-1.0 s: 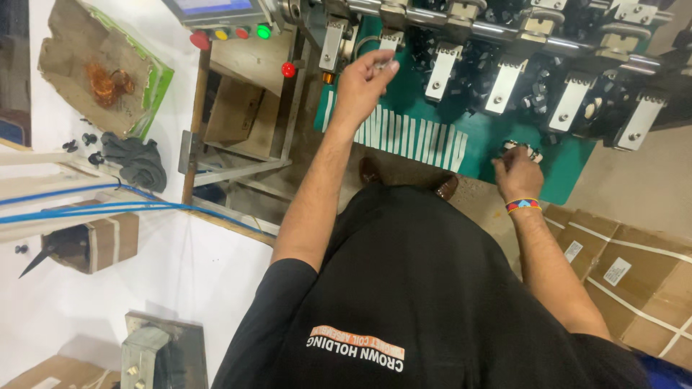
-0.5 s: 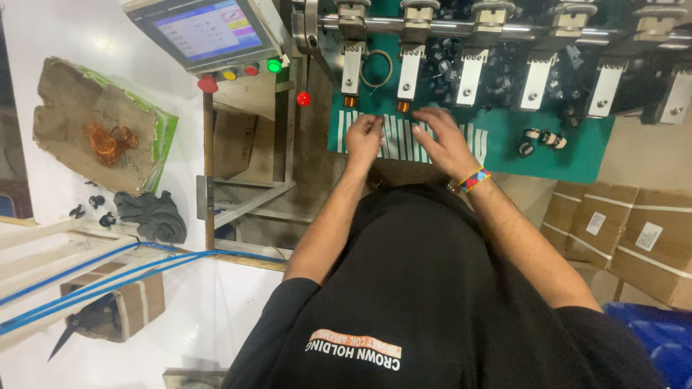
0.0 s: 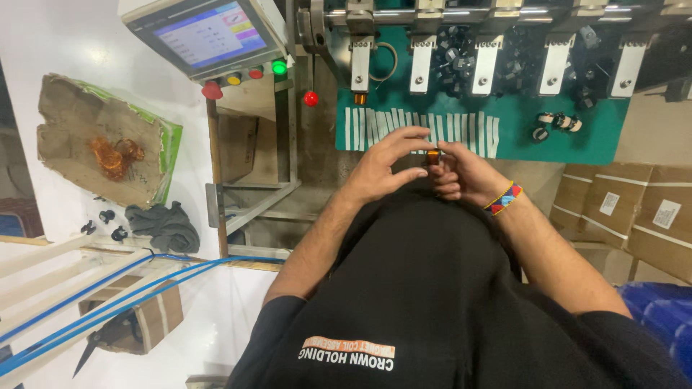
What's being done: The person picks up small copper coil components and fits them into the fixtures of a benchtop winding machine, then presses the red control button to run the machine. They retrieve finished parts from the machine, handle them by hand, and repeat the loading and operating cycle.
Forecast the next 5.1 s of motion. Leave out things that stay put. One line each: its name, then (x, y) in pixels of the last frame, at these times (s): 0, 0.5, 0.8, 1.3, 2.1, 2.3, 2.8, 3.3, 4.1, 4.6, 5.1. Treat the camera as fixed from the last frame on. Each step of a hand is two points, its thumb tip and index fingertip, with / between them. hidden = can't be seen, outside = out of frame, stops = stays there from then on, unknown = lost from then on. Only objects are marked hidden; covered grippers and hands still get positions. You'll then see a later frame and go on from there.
small copper coil on black bobbin: (432, 158) (469, 126) (504, 143) (482, 138) (487, 143) (477, 154) (457, 159) (493, 152) (522, 147) (514, 161) (475, 165)
white tape strip: (495, 137) (495, 137) (495, 137) (499, 132) (486, 171) (473, 173) (447, 159) (487, 149) (506, 148) (491, 162) hidden
left hand: (418, 166)/(425, 139) (465, 140)/(469, 116) (492, 155)/(494, 133) (478, 153)/(468, 131) (479, 161)/(485, 127) (470, 162)/(475, 139) (442, 154)/(454, 150) (485, 170)/(493, 132) (502, 149)/(505, 136) (487, 157)/(497, 151) (469, 172)/(480, 149)
right hand: (442, 139)/(442, 169) (486, 158)/(473, 166) (515, 153)/(515, 156) (493, 149)/(496, 136) (489, 151)/(491, 131) (479, 171)/(482, 160) (474, 157)/(476, 152) (506, 152)/(503, 136) (552, 164)/(552, 152) (527, 157)/(529, 151) (480, 161)/(478, 150)

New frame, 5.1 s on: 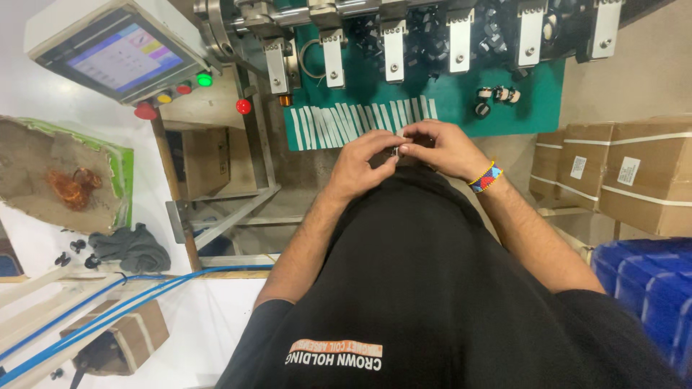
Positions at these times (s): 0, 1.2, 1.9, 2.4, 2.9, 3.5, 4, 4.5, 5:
small copper coil on black bobbin: (397, 150) (446, 139) (496, 100) stops
small copper coil on black bobbin: (285, 99) (285, 99) (285, 99) (285, 99) (286, 99) (370, 148) (436, 94) (464, 129) (452, 124)
left hand: (394, 158)/(399, 134) (422, 139)/(422, 139) (262, 71)/(260, 67) (297, 114)/(303, 116) (283, 130)/(287, 127) (369, 165)/(377, 136) (424, 110)/(416, 82) (440, 137)/(440, 126) (430, 129)/(438, 123)
right hand: (407, 145)/(406, 134) (449, 148)/(454, 135) (433, 121)/(437, 103) (293, 109)/(297, 116) (295, 97)/(293, 110) (381, 132)/(392, 157) (452, 141)/(442, 150) (466, 137)/(471, 139) (441, 151)/(439, 160)

